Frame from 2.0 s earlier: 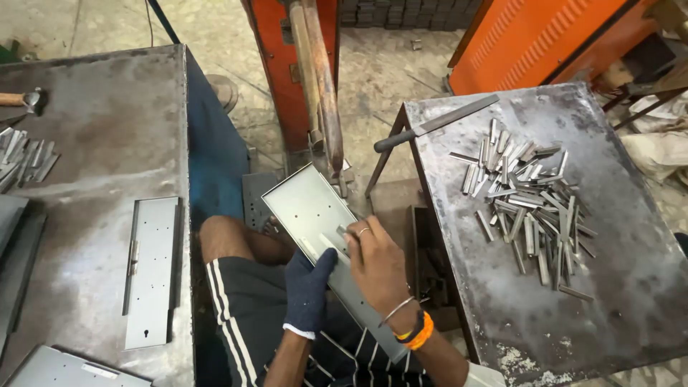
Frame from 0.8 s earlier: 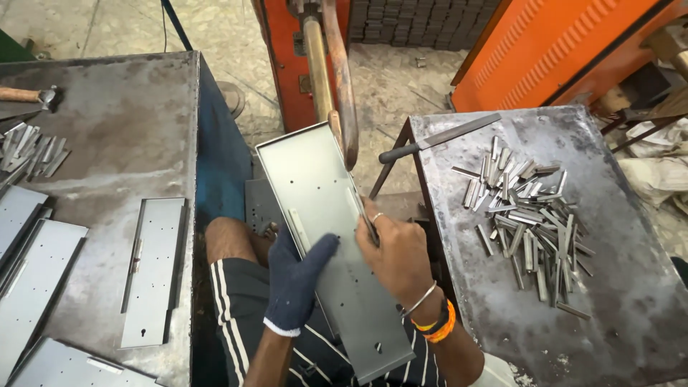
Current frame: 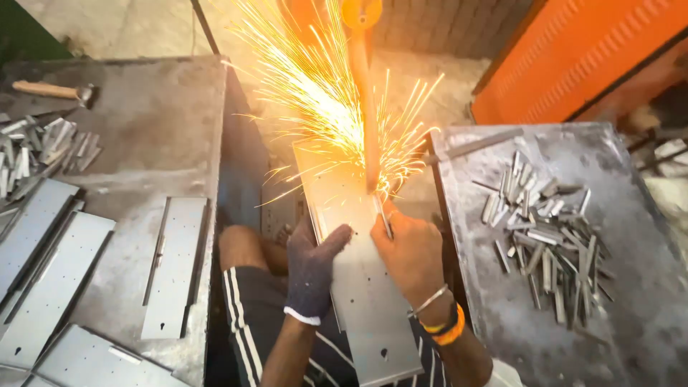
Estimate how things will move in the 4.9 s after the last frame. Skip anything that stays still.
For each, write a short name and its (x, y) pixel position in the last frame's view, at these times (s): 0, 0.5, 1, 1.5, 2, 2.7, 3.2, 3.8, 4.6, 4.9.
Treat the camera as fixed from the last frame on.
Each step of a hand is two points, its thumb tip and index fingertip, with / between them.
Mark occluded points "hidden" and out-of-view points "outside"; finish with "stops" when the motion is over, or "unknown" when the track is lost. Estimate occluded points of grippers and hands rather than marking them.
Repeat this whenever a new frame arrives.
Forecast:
perforated grey metal plate: (355, 258) (337, 211) (317, 203) (287, 221) (168, 316) (142, 344) stops
perforated grey metal plate: (175, 267) (175, 267) (175, 267) (175, 267) (175, 267) (175, 267) (165, 269) (150, 249) (290, 258) (338, 264)
flat dark metal spacer bar: (386, 224) (386, 215) (380, 223) hidden hidden (240, 301) (251, 284) (279, 266) (402, 260) (431, 254)
small shiny metal strip: (373, 197) (358, 175) (254, 231) (194, 265) (154, 286) outside outside outside hidden hidden
left hand: (346, 229)/(344, 215) (337, 180)/(335, 164) (335, 179)/(333, 161) (318, 196)/(320, 180) (214, 285)/(204, 273) outside (195, 271)/(135, 262) (183, 254)/(108, 245) (272, 234)/(279, 231) (323, 240)/(327, 239)
right hand: (377, 220)/(392, 234) (380, 222)/(385, 203) (373, 227)/(380, 211) (375, 241)/(384, 226) (250, 283)/(269, 284) (245, 301)/(256, 310) (261, 287)/(257, 288) (279, 272)/(274, 272) (393, 260)/(397, 269) (478, 260)/(491, 258)

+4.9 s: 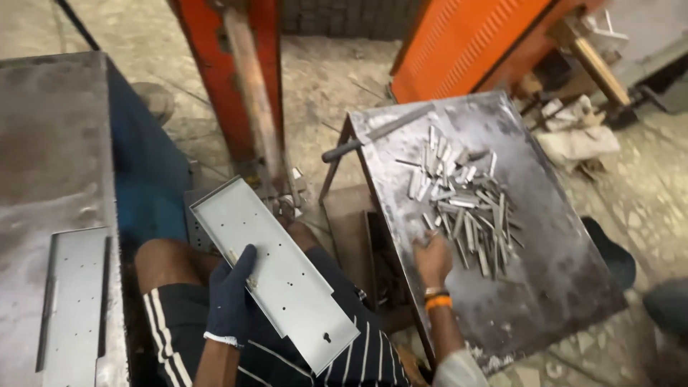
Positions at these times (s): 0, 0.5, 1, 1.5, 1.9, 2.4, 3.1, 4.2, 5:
perforated grey metal plate: (274, 274) (282, 272) (293, 265) (297, 267) (291, 272) (283, 278) (275, 252) (270, 244) (261, 197)
flat dark metal spacer bar: (370, 244) (412, 225) (297, 277) (303, 269) (308, 264) (314, 255) (313, 229) (312, 230) hidden
small shiny metal strip: hidden hidden (282, 252) (280, 257) (280, 260) (297, 240) (294, 206) (294, 203) hidden
left hand: (252, 252)/(259, 249) (260, 256)/(265, 248) (281, 264)/(285, 257) (289, 264)/(286, 253) (283, 272)/(283, 259) (272, 275)/(274, 262) (268, 243)/(250, 210) (258, 229)/(242, 198) (245, 181)/(241, 155)
right hand: (415, 239)/(427, 235) (396, 225)/(410, 230) (289, 279)/(294, 264) (297, 262)/(298, 256) (296, 277)/(287, 256) (309, 257)/(312, 238) (301, 222)/(305, 202) (298, 223)/(312, 210) (292, 221)/(299, 182)

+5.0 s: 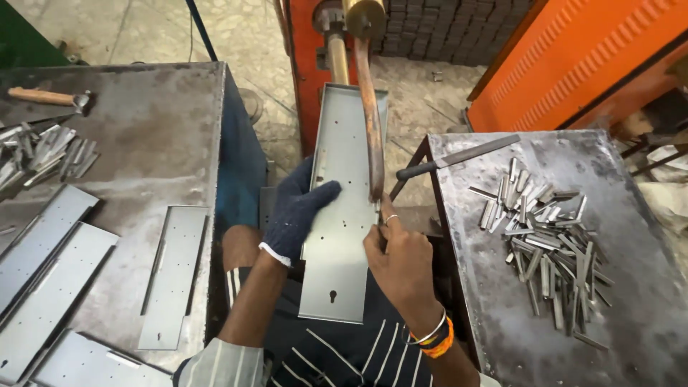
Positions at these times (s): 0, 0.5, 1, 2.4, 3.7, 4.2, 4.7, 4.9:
perforated grey metal plate: (344, 204) (344, 223) (291, 272) outside stops
perforated grey metal plate: (174, 276) (174, 276) (174, 276) (178, 274) (333, 284) (353, 280) (334, 280) (338, 281)
flat dark metal spacer bar: hidden hidden hidden (281, 299) (515, 256) (492, 251) (355, 287) (357, 270)
left hand: (336, 188)/(335, 164) (336, 209)/(331, 178) (281, 273)/(271, 250) (209, 280)/(145, 266) (318, 255)/(323, 254) (343, 275)/(342, 258) (327, 277)/(331, 270) (329, 277)/(333, 277)
right hand: (372, 231)/(384, 196) (372, 253)/(384, 215) (309, 257)/(328, 262) (292, 306)/(289, 303) (506, 256)/(520, 254) (481, 249)/(493, 248) (339, 295)/(356, 279) (361, 271)/(365, 267)

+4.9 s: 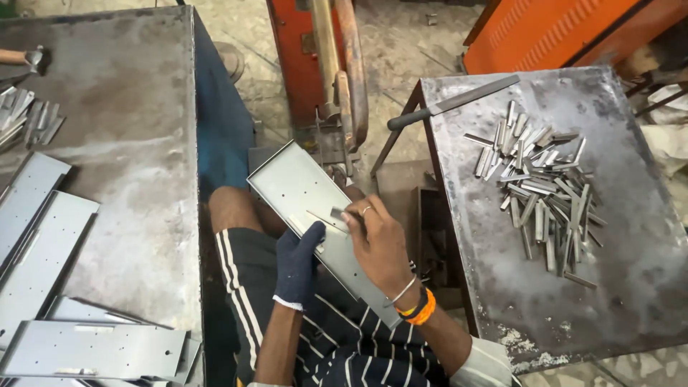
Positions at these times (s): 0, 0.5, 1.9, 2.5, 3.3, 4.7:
perforated grey metal plate: (327, 231) (319, 233) (324, 224) (344, 215) (340, 209) (323, 181)
flat dark metal spacer bar: (341, 215) hidden (365, 215) (380, 195) hidden hidden
small shiny metal strip: (323, 220) (317, 220) (346, 190) (364, 164) hidden (360, 155)
left hand: (316, 227)/(321, 227) (322, 230)/(323, 223) (315, 211)/(319, 209) (334, 194)/(322, 173) (327, 184)/(318, 162) (321, 156)/(305, 125)
right hand: (344, 215)/(349, 211) (332, 234)/(324, 219) (357, 206)/(361, 184) (370, 188)/(375, 172) (362, 181)/(368, 158) (369, 196)/(379, 199)

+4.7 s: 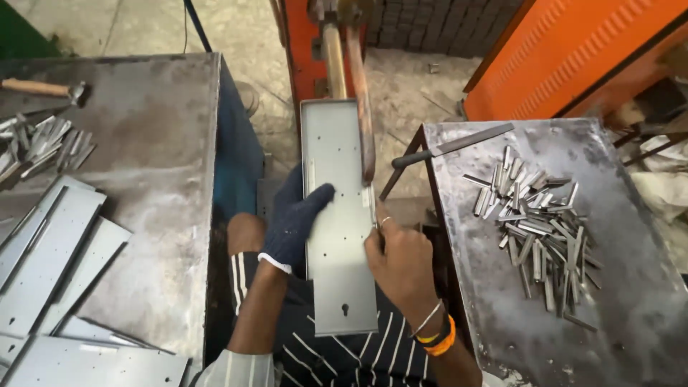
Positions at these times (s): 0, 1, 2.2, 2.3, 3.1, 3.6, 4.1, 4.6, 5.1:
perforated grey metal plate: (338, 217) outside outside outside outside outside outside hidden hidden
perforated grey metal plate: (86, 271) (86, 271) (86, 271) (86, 271) (117, 299) (189, 290) (145, 260) (265, 258) (330, 276)
perforated grey metal plate: (48, 260) (48, 260) (48, 260) (48, 260) (48, 260) (123, 280) (135, 273) stops
flat dark metal spacer bar: hidden (253, 318) (230, 320) (223, 320) (224, 320) (242, 316) (269, 288) (456, 231) (434, 239)
left hand: (330, 193)/(316, 165) (126, 371)/(101, 376) (111, 386)/outside outside (172, 282)/(142, 279) (205, 279)/(166, 250) (140, 236)/(129, 234) (250, 229)/(250, 228) (313, 237)/(319, 235)
right hand: (374, 231)/(383, 234) (255, 330)/(278, 327) (234, 329)/(257, 328) (227, 330)/(252, 327) (227, 328)/(252, 327) (243, 325)/(265, 324) (270, 299)/(289, 303) (443, 232)/(451, 231) (478, 211)/(484, 213)

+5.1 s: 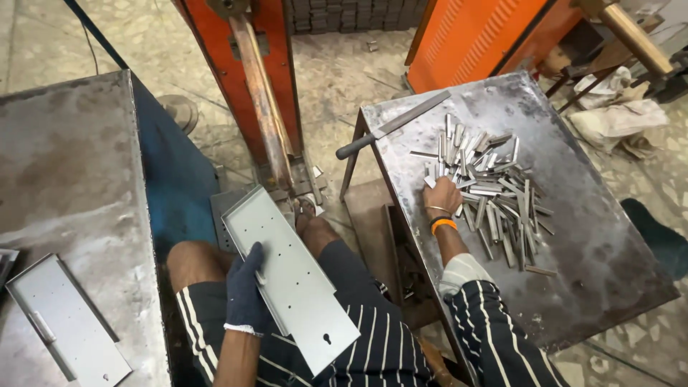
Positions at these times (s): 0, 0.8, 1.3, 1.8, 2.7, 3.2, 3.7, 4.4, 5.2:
perforated grey metal plate: (290, 279) (312, 271) (298, 276) (282, 279) (280, 263) (278, 249) (265, 217) (259, 229) outside
flat dark metal spacer bar: (382, 224) (334, 254) (324, 247) (312, 238) (320, 222) (322, 213) (317, 218) (318, 231) (179, 363)
small shiny metal strip: (431, 181) (312, 250) (286, 257) (295, 237) (303, 204) (305, 193) (299, 180) (294, 189) hidden
left hand: (255, 248)/(263, 244) (298, 258)/(301, 250) (290, 267)/(289, 256) (271, 264)/(273, 258) (277, 243)/(267, 220) (275, 234)/(263, 207) (257, 193)/(240, 162) (254, 208)/(247, 181) outside
right hand: (430, 183)/(436, 184) (325, 257)/(338, 251) (294, 261)/(297, 254) (308, 249)/(325, 219) (308, 219)/(325, 226) (310, 212)/(319, 197) (308, 219)/(310, 180) (308, 231)/(309, 197) (191, 372)/(213, 365)

